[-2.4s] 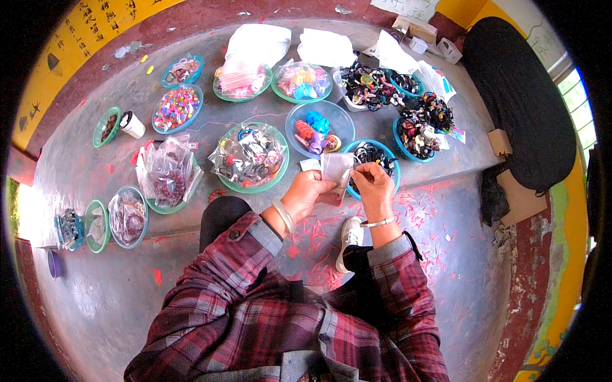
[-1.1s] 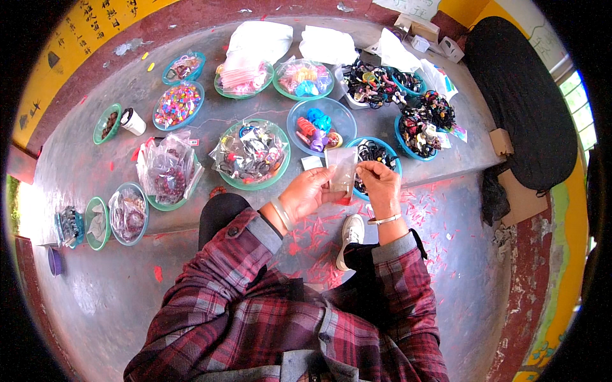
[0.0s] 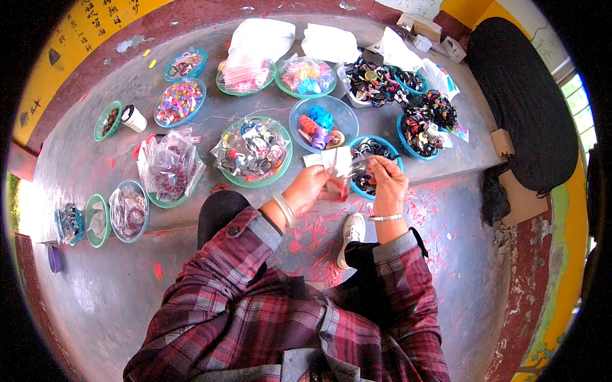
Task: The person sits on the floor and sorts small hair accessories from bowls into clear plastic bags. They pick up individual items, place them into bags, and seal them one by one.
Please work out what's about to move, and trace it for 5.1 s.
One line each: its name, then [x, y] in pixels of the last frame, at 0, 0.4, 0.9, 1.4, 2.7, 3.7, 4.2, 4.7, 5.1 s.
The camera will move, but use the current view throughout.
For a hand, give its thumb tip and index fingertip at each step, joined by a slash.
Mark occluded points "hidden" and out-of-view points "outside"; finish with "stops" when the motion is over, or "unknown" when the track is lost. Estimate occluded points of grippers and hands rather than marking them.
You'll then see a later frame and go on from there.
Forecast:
small clear plastic bag with red strip: [352, 172] [368, 165] [361, 166] [362, 164] [347, 164] [342, 164] [347, 161] stops
stack of clear plastic bags: [334, 178] [322, 175] [314, 173] [314, 162] stops
left hand: [333, 171]/[341, 178] [317, 172]/[325, 174] [308, 175]/[311, 175] [330, 172]/[327, 154] [341, 163]/[343, 169] [332, 161]/[339, 164] [339, 164]/[342, 167] stops
right hand: [375, 161]/[373, 157] [395, 157]/[394, 154] [387, 160]/[384, 158] [381, 163]/[377, 163] [354, 175]/[351, 174] [350, 172]/[354, 163] [354, 173]/[353, 174] [350, 176]/[350, 174] [348, 179]/[347, 176]

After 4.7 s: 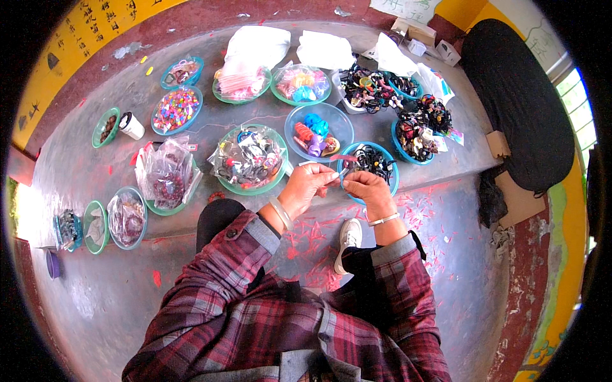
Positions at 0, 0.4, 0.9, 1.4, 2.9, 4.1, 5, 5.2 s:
small clear plastic bag with red strip: [342, 169] [343, 169] [340, 173] [340, 177] [340, 180] [335, 179] [335, 190] [338, 185]
left hand: [333, 174]/[335, 175] [337, 173]/[338, 173] [335, 172]/[339, 172] [333, 176]/[337, 179] [338, 188]/[344, 183] [334, 176]/[337, 173] [329, 191]/[344, 184] [327, 188]/[339, 180]
right hand: [345, 183]/[345, 181] [343, 186]/[342, 183] [339, 188]/[339, 186] [349, 180]/[353, 165] [343, 189]/[344, 180] [336, 190]/[338, 188] [341, 187]/[338, 183] [345, 186]/[342, 180]

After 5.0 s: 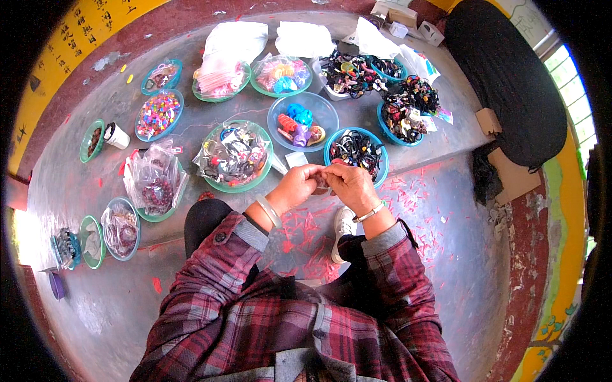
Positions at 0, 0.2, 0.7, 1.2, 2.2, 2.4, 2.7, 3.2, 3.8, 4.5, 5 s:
small clear plastic bag with red strip: [322, 180] [325, 174] [319, 172] [320, 167] [294, 159] [293, 153] [298, 156] [302, 157] stops
left hand: [317, 181]/[331, 173] [314, 177]/[326, 169] [314, 169]/[322, 166] [309, 164]/[319, 164] [290, 153]/[301, 154] [286, 148]/[298, 149] [293, 150]/[304, 152] [295, 153]/[307, 153] [296, 155]/[308, 155] [300, 155]/[311, 156] [304, 153]/[313, 157]
right hand: [328, 176]/[325, 171] [332, 174]/[328, 168] [322, 184]/[319, 181] [325, 175]/[326, 169] [338, 162]/[336, 153] [365, 144]/[364, 141] [344, 159]/[345, 159] [338, 154]/[339, 155] [335, 159]/[333, 153] [381, 158]/[381, 152] [374, 155]/[374, 153]

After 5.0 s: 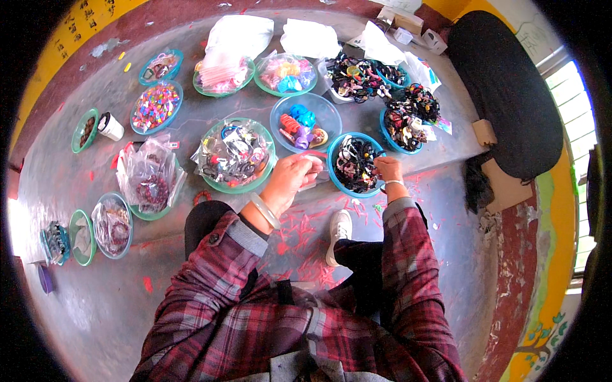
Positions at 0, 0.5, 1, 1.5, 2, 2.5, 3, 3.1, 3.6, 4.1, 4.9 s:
small clear plastic bag with red strip: [314, 163] [314, 164] [315, 164] [316, 165] [315, 166] [313, 165] [319, 162] [320, 161] [322, 170] [326, 182] [331, 192]
dark hair tie with beads: hidden hidden hidden hidden [350, 174] [382, 144] [380, 158] [370, 151] [349, 166] [342, 175] [344, 184]
left hand: [311, 158]/[320, 163] [310, 164]/[320, 166] [312, 164]/[323, 167] [312, 164]/[323, 166] [311, 161]/[322, 168] [312, 165]/[321, 166] [317, 161]/[326, 162] [316, 158]/[326, 159] [320, 168]/[326, 174] [324, 179]/[328, 184] [332, 184]/[340, 185]
right hand: [374, 161]/[374, 159] [342, 169]/[342, 168] [372, 166]/[373, 164] [349, 170]/[349, 169] [345, 173]/[348, 171] [387, 143]/[382, 141] [384, 150]/[389, 149] [371, 152]/[374, 148] [350, 173]/[353, 161] [348, 180]/[347, 173] [348, 182]/[350, 176]

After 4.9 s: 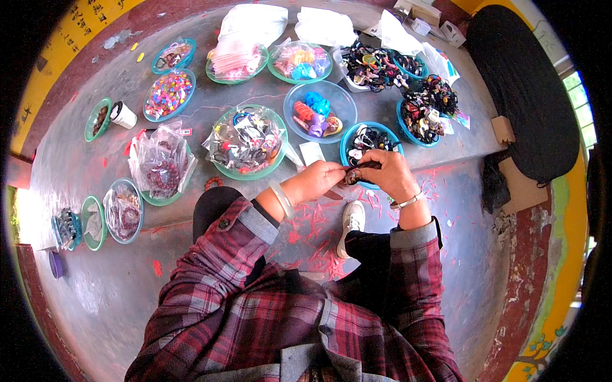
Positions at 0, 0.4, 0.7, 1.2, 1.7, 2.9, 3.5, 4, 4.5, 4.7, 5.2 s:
small clear plastic bag with red strip: [342, 181] [342, 185] [342, 181] [344, 178] [342, 177] [340, 173] [342, 169] [343, 163] [344, 159] [342, 158] [337, 155]
dark hair tie with beads: [356, 174] [349, 180] [347, 178] [349, 175] [345, 178] [338, 180] [340, 176] [342, 171] [344, 167] [341, 165] [335, 162]
left hand: [344, 174]/[352, 175] [345, 174]/[354, 180] [343, 167]/[354, 172] [342, 164]/[353, 172] [342, 161]/[353, 166] [338, 155]/[351, 159] [342, 160]/[353, 156] [337, 147]/[351, 149] [336, 146]/[348, 147] [333, 143]/[346, 146] [328, 139]/[340, 140]
right hand: [360, 172]/[363, 166] [358, 175]/[357, 169] [360, 168]/[361, 165] [361, 171]/[363, 164] [360, 165]/[361, 158] [355, 174]/[353, 164] [357, 160]/[360, 149] [353, 157]/[354, 155] [357, 150]/[359, 152] [357, 150]/[357, 151] [351, 150]/[353, 151]

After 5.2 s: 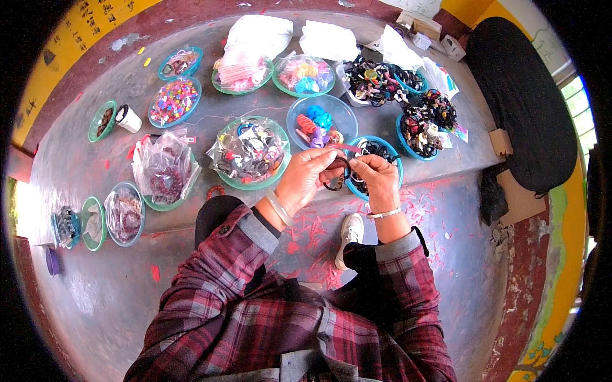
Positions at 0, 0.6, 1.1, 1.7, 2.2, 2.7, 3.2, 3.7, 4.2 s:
left hand: [330, 152]/[342, 154] [331, 151]/[343, 154] [328, 152]/[337, 147] [325, 150]/[337, 149] [335, 164]/[342, 158] [337, 173]/[344, 164] [335, 175]/[343, 166] [337, 179]/[344, 171] [333, 162]/[340, 164]
right hand: [352, 164]/[354, 164] [350, 164]/[353, 162] [349, 163]/[351, 163] [365, 156]/[363, 156] [347, 166]/[347, 159] [347, 169]/[350, 169] [346, 171]/[350, 174] [346, 174]/[352, 178] [350, 167]/[350, 162]

